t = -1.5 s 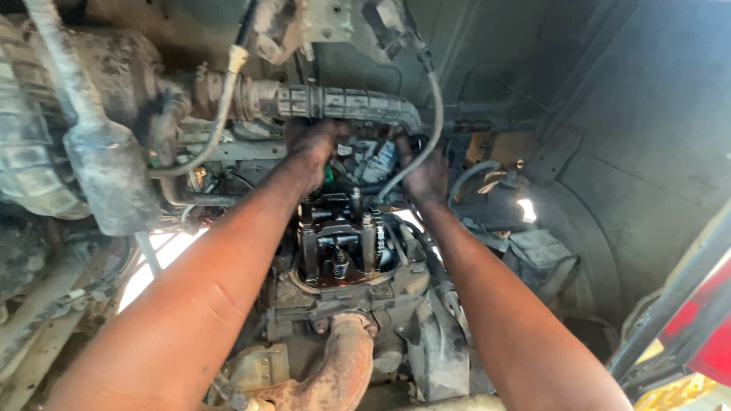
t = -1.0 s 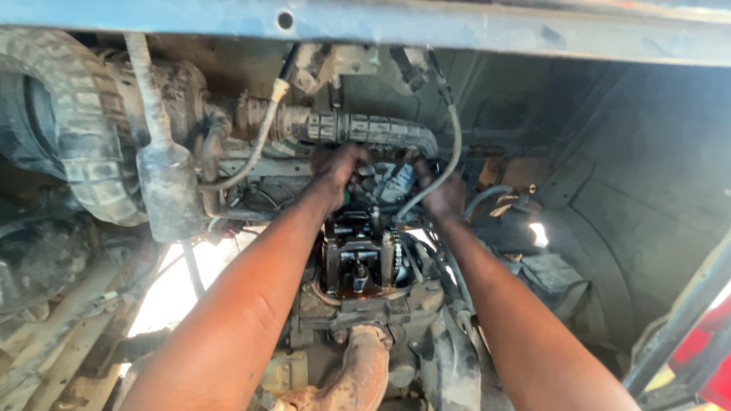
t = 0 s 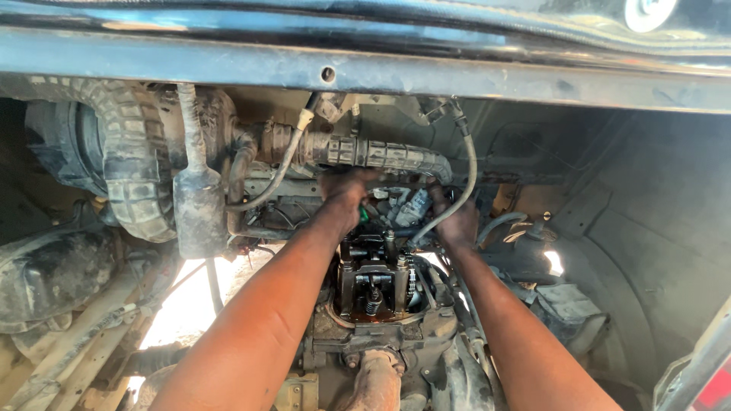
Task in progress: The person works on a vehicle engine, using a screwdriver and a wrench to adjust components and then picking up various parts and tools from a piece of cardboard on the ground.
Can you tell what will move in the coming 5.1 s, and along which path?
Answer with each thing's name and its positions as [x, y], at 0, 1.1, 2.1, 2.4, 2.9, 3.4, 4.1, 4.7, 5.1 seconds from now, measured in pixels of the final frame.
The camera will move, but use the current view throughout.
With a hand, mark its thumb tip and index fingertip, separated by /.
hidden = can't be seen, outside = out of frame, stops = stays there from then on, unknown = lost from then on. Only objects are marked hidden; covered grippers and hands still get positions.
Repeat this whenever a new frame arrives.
left hand: [381, 178]/[367, 176] [379, 195]/[367, 189] [381, 204]/[369, 195] [384, 207]/[372, 200] [385, 206]/[376, 199] [385, 207]/[376, 200] [352, 187]/[330, 191] [276, 194]/[278, 196] [273, 195]/[273, 199]
right hand: [431, 181]/[438, 216] [431, 183]/[440, 192] [444, 194]/[455, 197] [427, 190]/[419, 194] [430, 186]/[430, 198] [446, 186]/[451, 195] [433, 203]/[441, 215] [449, 213]/[441, 220] [448, 218]/[441, 224]

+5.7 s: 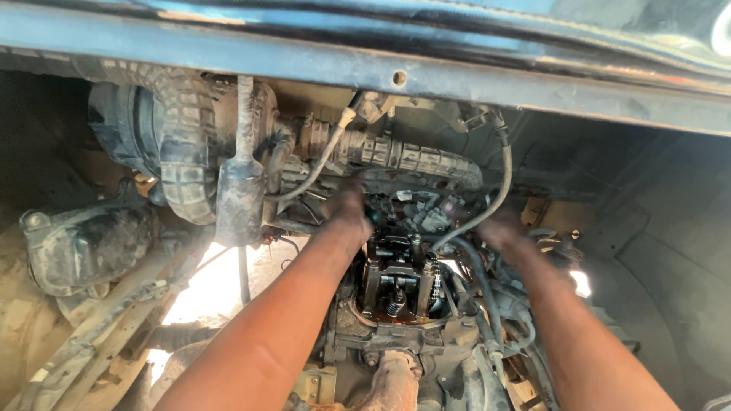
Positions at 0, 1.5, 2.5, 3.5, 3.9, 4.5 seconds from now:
large green-handled screwdriver: hidden [386, 213] [441, 217] [553, 193] [532, 185] [520, 186]
left hand: [367, 183]/[360, 178] [391, 179]/[391, 182] [456, 196]/[456, 201] [478, 247]/[462, 230] [421, 191]/[416, 202] [451, 232]/[459, 214]
right hand: [446, 208]/[461, 216] [494, 228]/[478, 236] [508, 217]/[488, 225] [595, 133]/[588, 146] [555, 140]/[569, 160] [531, 143]/[542, 166]

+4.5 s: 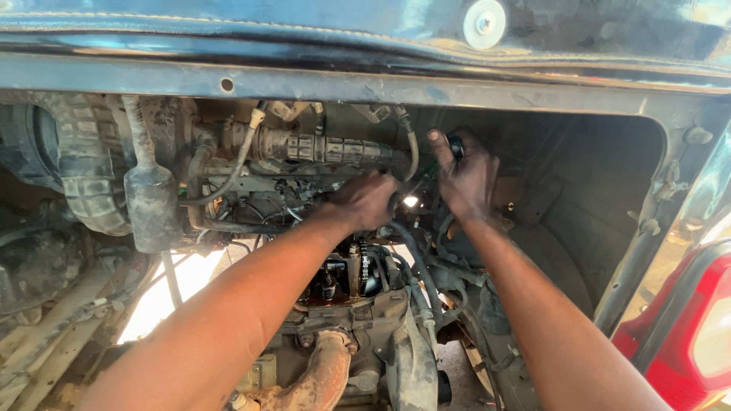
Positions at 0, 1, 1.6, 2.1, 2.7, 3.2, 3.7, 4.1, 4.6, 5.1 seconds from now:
large green-handled screwdriver: [429, 170] [413, 182] hidden hidden [410, 179] [406, 184] [402, 189] hidden hidden hidden
left hand: [382, 218]/[389, 202] [416, 195]/[418, 187] [408, 199]/[421, 181] [409, 201]/[410, 183] [408, 200]/[403, 183] [405, 198]/[396, 188] [411, 209]/[406, 186] [412, 210]/[405, 184] [409, 205]/[399, 185] [406, 206]/[397, 180]
right hand: [431, 132]/[447, 152] [431, 144]/[433, 170] [446, 151]/[430, 164] [416, 161]/[443, 174] [403, 184]/[423, 186] [400, 181]/[432, 180] [423, 190]/[407, 182] [406, 192]/[409, 178] [405, 197]/[401, 178] [417, 179]/[416, 177]

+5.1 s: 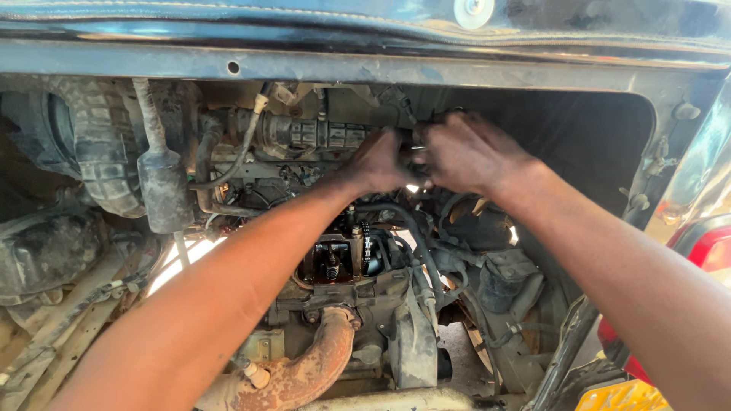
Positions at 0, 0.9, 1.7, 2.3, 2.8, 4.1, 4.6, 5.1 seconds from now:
large green-handled screwdriver: hidden hidden [422, 162] [425, 165] [429, 175] [427, 162] [396, 194] [396, 198]
left hand: [425, 187]/[416, 161] [420, 174]/[413, 160] [429, 182]/[425, 167] [428, 183]/[425, 169] [426, 195]/[418, 177] [409, 171]/[426, 149] [391, 207]/[389, 199] [393, 211]/[388, 202]
right hand: [437, 159]/[435, 158] [419, 158]/[442, 156] [432, 176]/[448, 167] [442, 180]/[434, 154] [447, 190]/[453, 173] [428, 172]/[432, 169] [413, 157]/[416, 154] [409, 161]/[413, 166]

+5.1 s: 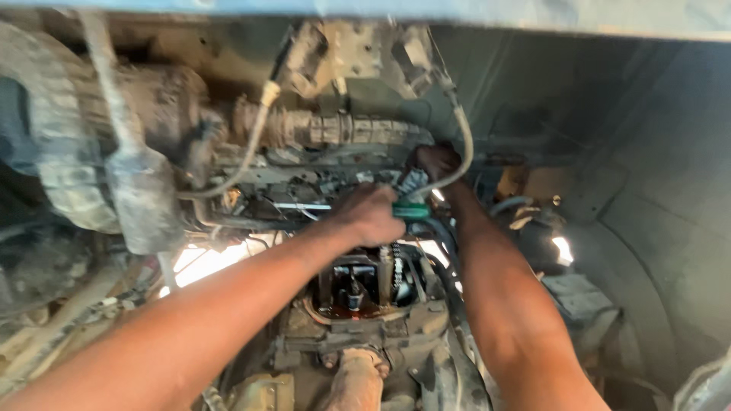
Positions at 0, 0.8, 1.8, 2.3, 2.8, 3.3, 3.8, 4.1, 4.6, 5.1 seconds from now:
large green-handled screwdriver: [396, 210] [398, 212] [401, 212] [387, 174] [375, 170] [392, 183] [408, 195] [401, 177] [431, 164] [442, 171]
small green screwdriver: hidden hidden hidden hidden [536, 227] [509, 277] [485, 289] [461, 302] [479, 258] [518, 240]
metal wrench: hidden hidden hidden hidden hidden [419, 219] [401, 241] [389, 231] [397, 219] [356, 202]
left hand: [393, 228]/[386, 217] [392, 228]/[382, 212] [397, 231]/[390, 227] [380, 197]/[384, 185] [366, 217]/[358, 201] [378, 191]/[387, 195] [424, 169]/[415, 173] [427, 154]/[419, 172] [404, 210]/[417, 190] [346, 162]/[342, 178]
right hand: [412, 162]/[418, 169] [404, 160]/[405, 170] [424, 162]/[427, 157] [451, 198]/[455, 194] [514, 180]/[501, 200] [472, 217]/[446, 221] [412, 118]/[415, 140] [392, 255]/[372, 219] [420, 203]/[410, 210] [435, 213]/[431, 216]

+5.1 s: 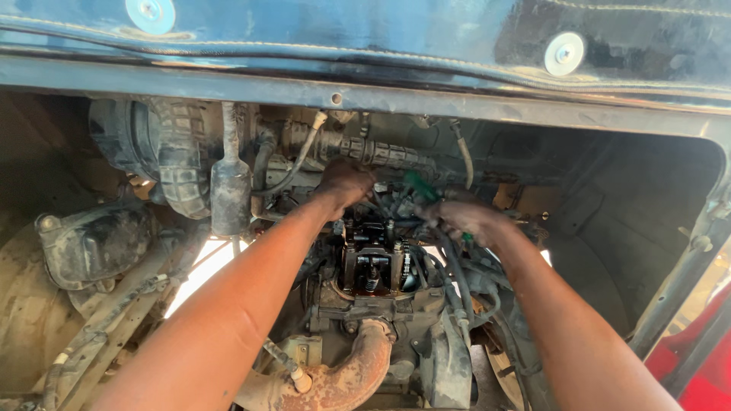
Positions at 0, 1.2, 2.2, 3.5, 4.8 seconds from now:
large green-handled screwdriver: [429, 192] [385, 173] [379, 187] [396, 184] [377, 190]
left hand: [375, 178]/[371, 187] [377, 198]/[375, 181] [385, 212]/[386, 193] [382, 207]/[387, 199] [387, 198]/[385, 182]
right hand: [422, 216]/[420, 217] [392, 190]/[399, 178] [371, 202]/[375, 182] [401, 199]/[413, 193] [376, 203]/[381, 190]

